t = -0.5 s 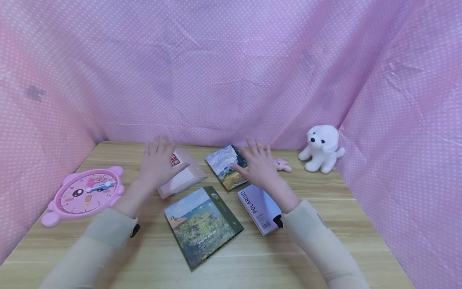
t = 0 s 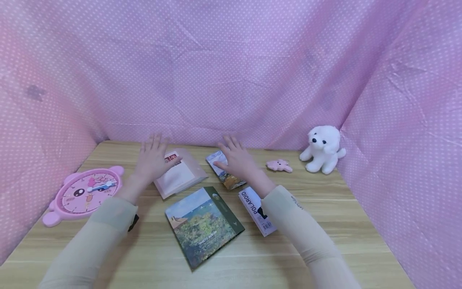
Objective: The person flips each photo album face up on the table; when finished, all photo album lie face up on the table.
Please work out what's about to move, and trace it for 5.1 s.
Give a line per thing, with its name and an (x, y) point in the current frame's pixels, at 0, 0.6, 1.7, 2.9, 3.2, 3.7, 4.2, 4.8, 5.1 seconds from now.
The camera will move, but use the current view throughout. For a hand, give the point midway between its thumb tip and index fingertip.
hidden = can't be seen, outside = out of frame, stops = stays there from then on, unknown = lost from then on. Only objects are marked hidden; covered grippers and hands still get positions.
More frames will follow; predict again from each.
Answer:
pale pink photo album with red characters: (177, 173) (177, 173) (176, 172) (179, 168) (181, 166) (185, 162) stops
left hand: (170, 147) (167, 156) (169, 162) (169, 149) (168, 147) (168, 142) (168, 137) stops
right hand: (213, 153) (199, 165) (192, 173) (191, 164) (192, 163) (192, 158) (193, 154) (189, 158) (189, 160)

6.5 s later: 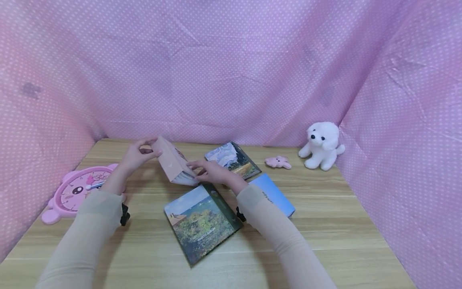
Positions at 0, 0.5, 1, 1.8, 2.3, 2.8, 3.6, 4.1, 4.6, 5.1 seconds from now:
pale pink photo album with red characters: (175, 163) (175, 167) (176, 169) (175, 170) (173, 172) stops
left hand: (153, 144) (151, 150) (151, 154) (151, 158) (146, 164) (147, 165) (182, 150) (205, 153) (215, 161) (218, 162)
right hand: (186, 172) (188, 177) (188, 177) (189, 178) (190, 179) (195, 173) (222, 164) (243, 166) (250, 165) (251, 167)

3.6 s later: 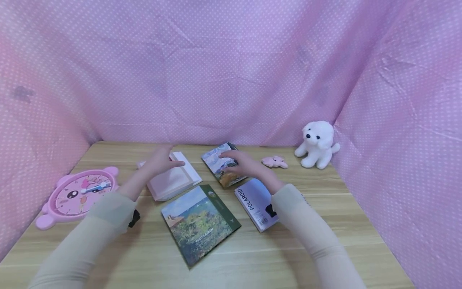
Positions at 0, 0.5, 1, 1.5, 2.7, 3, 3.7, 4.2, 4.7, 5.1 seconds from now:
left hand: (178, 152) (201, 154) (212, 161) (214, 163) (213, 164) (213, 164) (210, 159) (208, 153) (209, 149) (207, 149)
right hand: (219, 164) (239, 166) (247, 165) (248, 167) (246, 165) (246, 165) (245, 161) (242, 160) stops

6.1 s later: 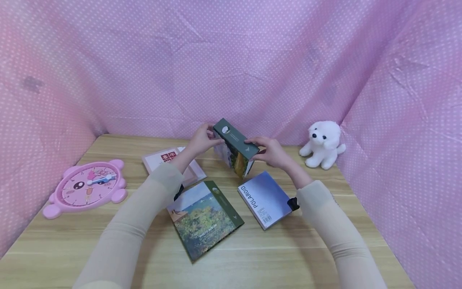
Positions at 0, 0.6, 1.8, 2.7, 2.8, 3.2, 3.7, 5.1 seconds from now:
photo album with wheat field painting: (235, 148) (233, 149) (227, 151) (227, 157) (227, 157) (228, 160) stops
left hand: (217, 133) (215, 138) (211, 136) (209, 142) (209, 143) (209, 146) (209, 150) (207, 154)
right hand: (246, 151) (242, 153) (235, 156) (234, 167) (234, 168) (235, 169) stops

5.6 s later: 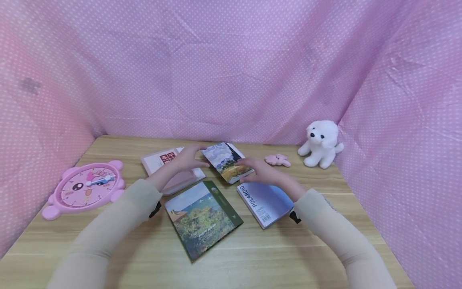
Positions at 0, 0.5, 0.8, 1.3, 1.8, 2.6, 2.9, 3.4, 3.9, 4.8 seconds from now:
green photo album with coastal painting: (204, 218) (204, 218) (204, 218) (204, 218) (205, 218) (205, 216) (207, 214) (212, 211) (218, 205) (225, 198)
left hand: (205, 156) (206, 172) (206, 185) (204, 192) (204, 191) (204, 189) (204, 187) (204, 184) (205, 181) (205, 176)
right hand: (236, 173) (231, 193) (227, 208) (228, 220) (228, 220) (230, 219) (232, 215) (234, 212) (236, 206) (234, 207)

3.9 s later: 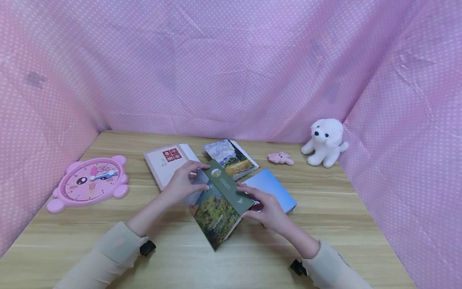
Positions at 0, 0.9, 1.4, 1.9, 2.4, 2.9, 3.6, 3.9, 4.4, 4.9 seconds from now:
green photo album with coastal painting: (219, 203) (227, 196) (228, 194) (223, 193) (217, 195) (212, 197) (211, 200) (211, 201) (212, 206) (212, 210)
left hand: (207, 178) (208, 173) (208, 173) (204, 171) (201, 174) (194, 178) (192, 182) (193, 183) (190, 182) (191, 188)
right hand: (238, 205) (236, 205) (236, 200) (231, 204) (227, 209) (221, 217) (222, 219) (224, 219) (225, 221) (227, 222)

